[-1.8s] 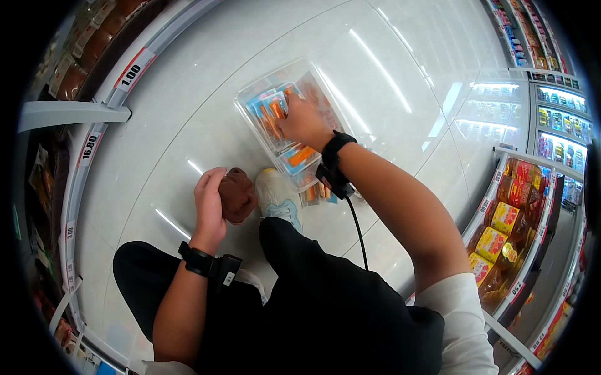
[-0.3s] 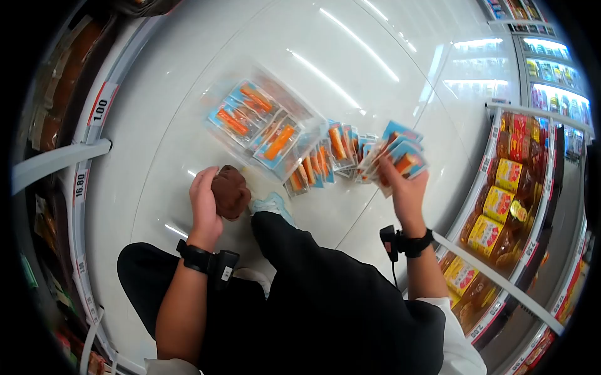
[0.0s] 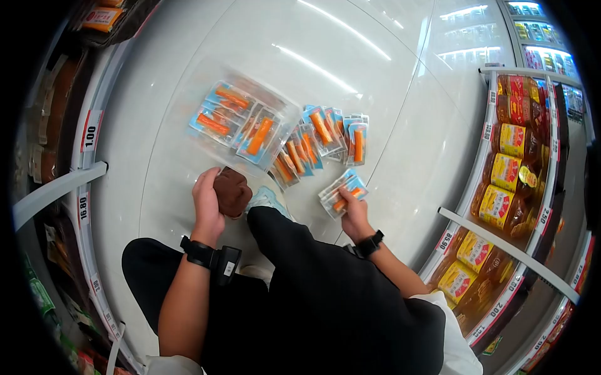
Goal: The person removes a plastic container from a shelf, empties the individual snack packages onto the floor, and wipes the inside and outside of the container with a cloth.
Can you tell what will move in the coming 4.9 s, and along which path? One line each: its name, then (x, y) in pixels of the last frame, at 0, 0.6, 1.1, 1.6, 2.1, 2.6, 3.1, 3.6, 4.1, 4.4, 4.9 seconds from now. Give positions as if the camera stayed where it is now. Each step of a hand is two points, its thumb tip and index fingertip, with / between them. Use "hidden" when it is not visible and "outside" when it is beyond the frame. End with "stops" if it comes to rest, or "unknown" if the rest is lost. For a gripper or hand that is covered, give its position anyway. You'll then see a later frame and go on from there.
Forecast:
brown cloth: (232, 192) (227, 192) (219, 197) (201, 204) (209, 198) (229, 191) (233, 191) (232, 192) (230, 191) (228, 193) (219, 197)
bunch of blue and orange snack packets: (343, 194) (326, 181) (322, 181) stops
bunch of blue and orange snack packets: (259, 136) (259, 136) (259, 136) (255, 144) (244, 141) (366, 181) (338, 183) (359, 199) (368, 173) (362, 175) (351, 180)
left hand: (214, 167)/(220, 165) (208, 169)/(214, 167) (197, 175)/(203, 173) (177, 186)/(184, 183) (186, 179)/(192, 176) (210, 167)/(216, 165) (215, 167)/(222, 165) (214, 168)/(222, 165) (212, 170)/(219, 167) (209, 171)/(215, 168) (197, 176)/(203, 173)
right hand: (342, 187)/(341, 183) (332, 181)/(332, 183) (257, 148)/(247, 134) (261, 131)/(250, 126) (256, 124)/(246, 121) (362, 176)/(358, 170) (339, 173)/(335, 174) (362, 191)/(359, 190) (373, 165)/(365, 169) (368, 169)/(365, 180) (254, 133)/(246, 123)

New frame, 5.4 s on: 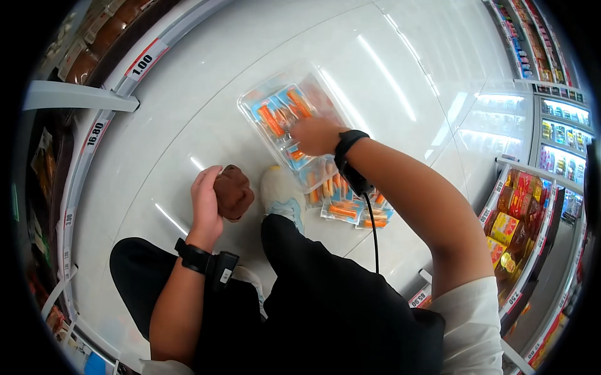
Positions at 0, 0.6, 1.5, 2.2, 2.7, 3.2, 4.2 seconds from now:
brown cloth: (233, 192) (234, 192) (235, 192) (235, 192) (236, 189) (253, 189) (256, 188)
thick bunch of blue and orange snack packets: (282, 112) (279, 114) (283, 112) (277, 112) (265, 118) (423, 170) (353, 236)
left hand: (216, 165)/(222, 165) (216, 165)/(223, 165) (218, 165)/(225, 165) (217, 163)/(224, 164) (220, 162)/(226, 162) (242, 160)/(247, 160) (247, 163)/(253, 164)
right hand: (302, 140)/(300, 133) (282, 114)/(299, 105) (282, 120)/(298, 106) (268, 125)/(286, 111) (262, 134)/(276, 120) (405, 189)/(410, 152) (357, 230)/(347, 232)

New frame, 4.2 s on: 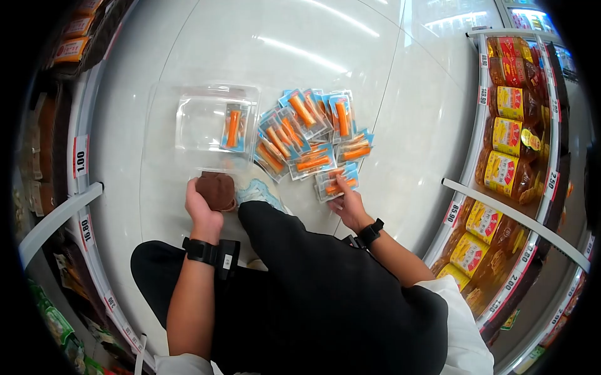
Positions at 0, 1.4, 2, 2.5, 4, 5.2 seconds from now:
clear plastic container with snack label: (211, 124) (211, 124) (211, 124) (211, 124) (156, 123) (183, 124)
brown cloth: (216, 190) (188, 206) (205, 193) (176, 202) (110, 161) (162, 116)
small stack of blue and orange snack packets: (234, 128) (210, 147) (343, 179) (331, 169) stops
left hand: (194, 175)/(202, 171) (165, 198)/(174, 191) (183, 182)/(193, 174) (152, 196)/(159, 187) (117, 191)/(102, 170) (202, 198)/(170, 146)
right hand: (339, 174)/(333, 180) (220, 137)/(221, 130) (352, 159)/(344, 158) (347, 175)/(348, 169) (131, 189)/(107, 165) (161, 118)/(146, 98)

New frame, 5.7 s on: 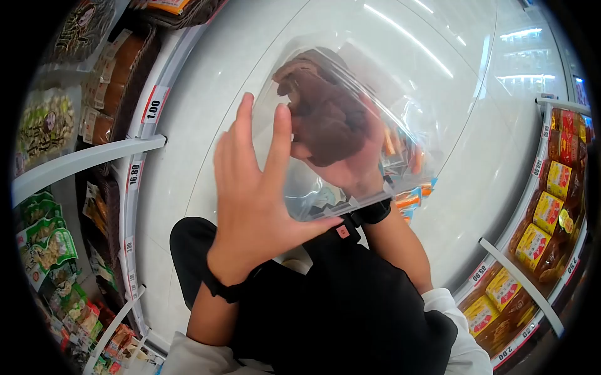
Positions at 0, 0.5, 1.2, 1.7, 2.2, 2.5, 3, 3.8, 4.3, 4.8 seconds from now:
clear plastic container with snack label: (343, 131) (341, 125) (333, 132) (326, 127) (327, 122) (330, 125) (328, 125) (334, 134) (341, 132) (341, 128)
brown cloth: (321, 108) (298, 143) (308, 133) (306, 138) (306, 140) (304, 129) (302, 129) (306, 121) (317, 123) (318, 124)
left hand: (330, 216)/(280, 99) (321, 212)/(274, 91) (321, 212)/(295, 105) (315, 206)/(268, 96) (314, 205)/(266, 96) (320, 207)/(272, 101) (316, 206)/(267, 99) (318, 212)/(280, 110) (322, 212)/(293, 108) (321, 211)/(283, 102)
right hand: (364, 89)/(302, 71) (301, 141)/(276, 137) (315, 111)/(284, 107) (319, 118)/(280, 103) (311, 118)/(279, 103) (309, 114)/(287, 100) (310, 118)/(286, 99) (323, 114)/(285, 94) (338, 117)/(292, 99) (339, 122)/(299, 97)

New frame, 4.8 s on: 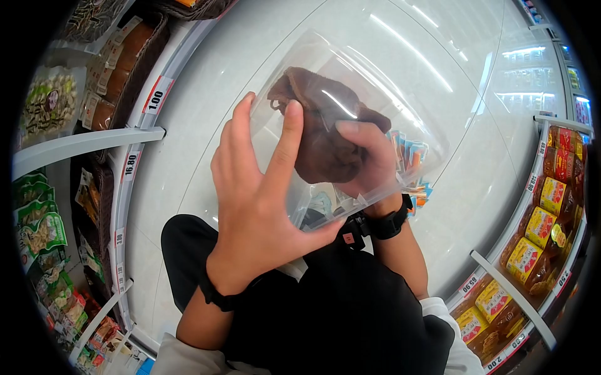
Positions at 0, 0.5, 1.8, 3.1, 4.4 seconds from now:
clear plastic container with snack label: (346, 131) (320, 115) (313, 114) (293, 119) (282, 109)
brown cloth: (327, 124) (317, 130) (300, 126) (296, 151) (299, 152)
left hand: (321, 212)/(296, 99) (311, 198)/(260, 81) (312, 201)/(257, 88) (301, 191)/(232, 86) (288, 160)/(219, 82)
right hand: (348, 124)/(309, 96) (328, 128)/(299, 107) (311, 129)/(281, 97) (298, 153)/(273, 122) (294, 148)/(281, 133)

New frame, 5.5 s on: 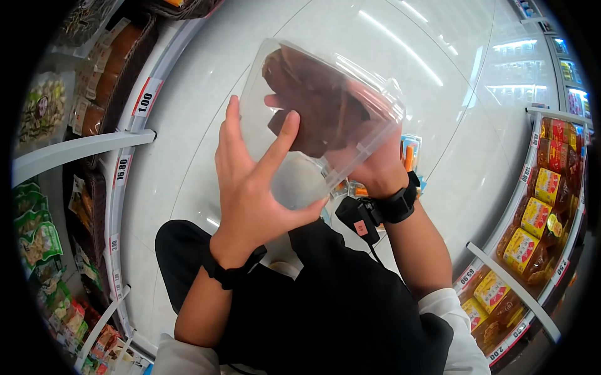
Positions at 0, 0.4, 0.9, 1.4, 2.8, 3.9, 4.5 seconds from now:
clear plastic container with snack label: (315, 122) (305, 118) (340, 103) (314, 115) (277, 119) (316, 150) (290, 163)
brown cloth: (313, 101) (338, 127) (335, 112) (323, 139) (313, 192) hidden (364, 230)
left hand: (315, 194)/(301, 110) (302, 191)/(289, 116) (297, 169)/(239, 88) (297, 124)/(254, 41) (205, 113)/(247, 105) (243, 137)/(260, 105) (231, 147)/(257, 132)
right hand: (358, 74)/(291, 61) (459, 117)/(328, 83) (369, 123)/(338, 81) (322, 152)/(318, 127) (318, 199)/(316, 190) (310, 206)/(312, 207) (342, 244)/(328, 248)

